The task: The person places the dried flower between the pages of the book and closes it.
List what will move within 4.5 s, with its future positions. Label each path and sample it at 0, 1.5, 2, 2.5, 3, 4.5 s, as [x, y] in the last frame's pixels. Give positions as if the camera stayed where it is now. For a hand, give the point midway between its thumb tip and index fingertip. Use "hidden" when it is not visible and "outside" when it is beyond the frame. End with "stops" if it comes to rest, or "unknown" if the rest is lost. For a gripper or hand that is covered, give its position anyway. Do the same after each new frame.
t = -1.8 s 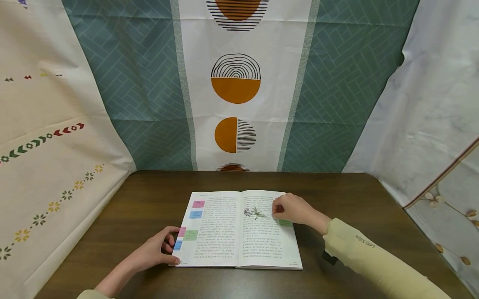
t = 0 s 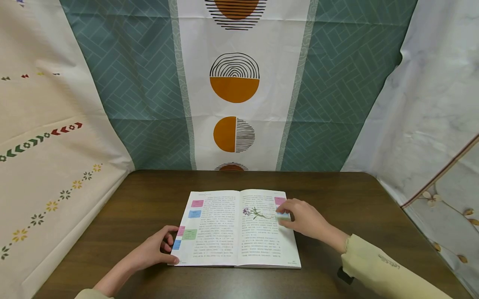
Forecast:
right hand: [277, 220] [280, 256] [283, 253] [287, 250] [289, 236] [274, 197]

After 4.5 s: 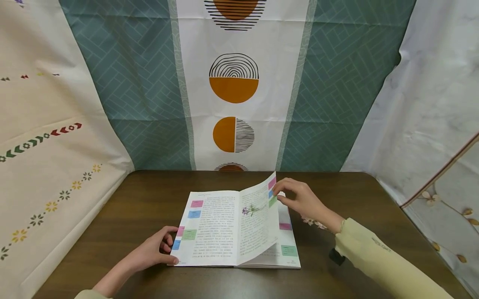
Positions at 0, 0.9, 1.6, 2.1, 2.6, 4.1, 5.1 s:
right hand: [274, 197] [238, 188] [203, 194] [187, 204] [183, 214] [186, 219] [199, 216]

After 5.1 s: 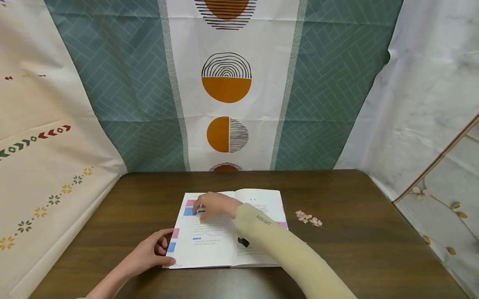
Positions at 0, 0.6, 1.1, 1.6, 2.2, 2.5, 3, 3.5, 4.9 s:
right hand: [194, 217] [242, 193] [285, 193] [305, 203] [320, 227] [322, 231] [323, 229] [324, 227] [320, 217]

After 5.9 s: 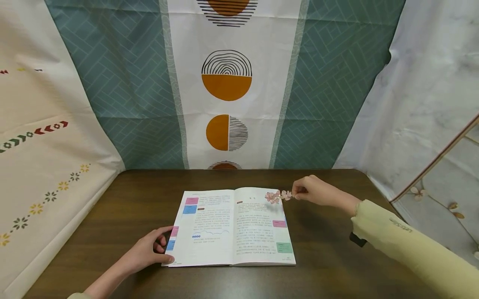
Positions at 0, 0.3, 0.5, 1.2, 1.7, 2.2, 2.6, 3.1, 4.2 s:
pink dried blossom sprig: [279, 196] [268, 194] [262, 195] [251, 205] [250, 209] stops
right hand: [293, 199] [281, 197] [275, 198] [264, 207] [264, 210] [262, 212] [262, 214] [262, 215] [284, 229]

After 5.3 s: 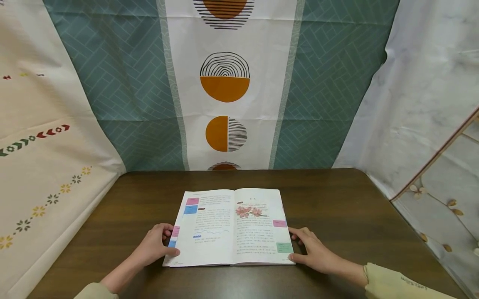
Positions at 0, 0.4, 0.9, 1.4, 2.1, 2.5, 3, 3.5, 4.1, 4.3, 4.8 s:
illustrated paperback book with sticky notes: [233, 228] [233, 227] [233, 227] [232, 227] [232, 227] [232, 227] [232, 226] [233, 226] [240, 226] [244, 226] [250, 226]
left hand: [174, 242] [173, 239] [176, 233] [176, 234] [175, 230] [174, 224] [181, 207] [191, 194] [214, 182] [221, 182] [238, 181]

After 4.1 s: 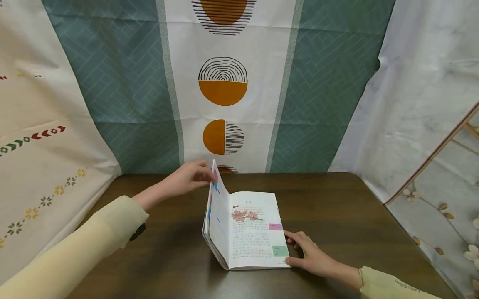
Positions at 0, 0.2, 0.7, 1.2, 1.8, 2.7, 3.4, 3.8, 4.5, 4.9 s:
illustrated paperback book with sticky notes: [237, 228] [241, 228] [247, 228] [252, 228] stops
left hand: [211, 185] [218, 185] [236, 184] [257, 189] [266, 198] [274, 210] [275, 216] stops

